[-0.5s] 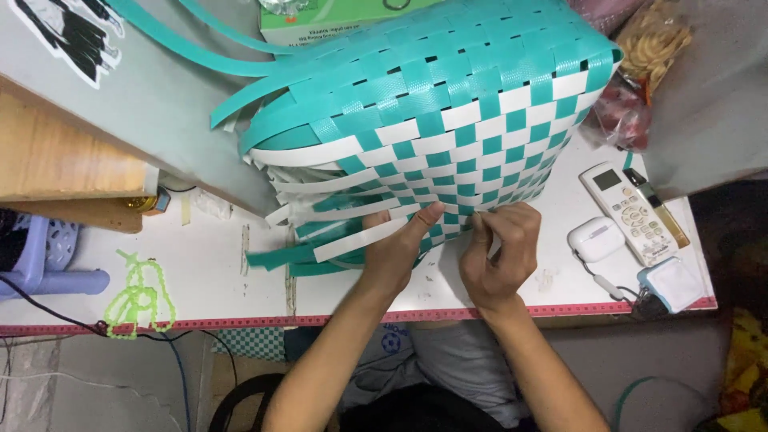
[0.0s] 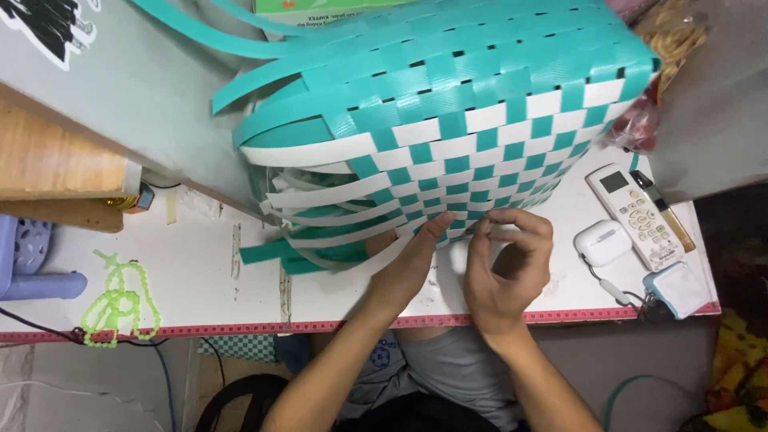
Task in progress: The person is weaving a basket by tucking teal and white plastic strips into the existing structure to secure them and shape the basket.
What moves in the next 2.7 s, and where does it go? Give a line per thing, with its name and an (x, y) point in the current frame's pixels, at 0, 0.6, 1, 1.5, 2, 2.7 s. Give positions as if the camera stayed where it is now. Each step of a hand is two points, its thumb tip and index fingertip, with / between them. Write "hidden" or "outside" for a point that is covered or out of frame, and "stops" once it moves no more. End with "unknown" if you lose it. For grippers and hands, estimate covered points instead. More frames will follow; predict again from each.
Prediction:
teal and white woven basket: (450, 126) (459, 130) (453, 130) (439, 129) (430, 124) (471, 83)
left hand: (462, 199)/(446, 202) (473, 202)/(456, 200) (452, 223)/(433, 219) (407, 215)/(392, 221) (402, 208)/(405, 220) (660, 134)/(552, 107)
right hand: (484, 220)/(489, 234) (495, 220)/(489, 221) (501, 212)/(495, 220) (491, 204)/(492, 214) (495, 187)/(504, 200) (538, 257)/(558, 203)

